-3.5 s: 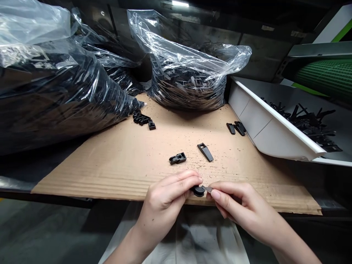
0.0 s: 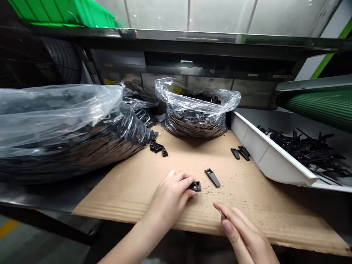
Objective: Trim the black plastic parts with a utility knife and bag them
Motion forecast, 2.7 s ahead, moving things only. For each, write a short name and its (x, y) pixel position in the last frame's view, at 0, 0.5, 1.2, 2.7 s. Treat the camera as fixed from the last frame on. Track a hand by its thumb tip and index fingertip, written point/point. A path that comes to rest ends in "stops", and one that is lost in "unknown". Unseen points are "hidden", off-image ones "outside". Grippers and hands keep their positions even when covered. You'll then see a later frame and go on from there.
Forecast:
metal utility knife blade: (222, 215) (210, 211) (224, 208) (212, 202)
black plastic buckle part: (194, 186) (200, 204) (201, 210) (199, 198)
left hand: (193, 190)/(197, 187) (206, 210)/(209, 210) (202, 217)/(209, 211) (201, 203)/(208, 194)
right hand: (224, 222)/(213, 206) (216, 220)/(205, 212) (231, 215)/(221, 210) (219, 213)/(210, 202)

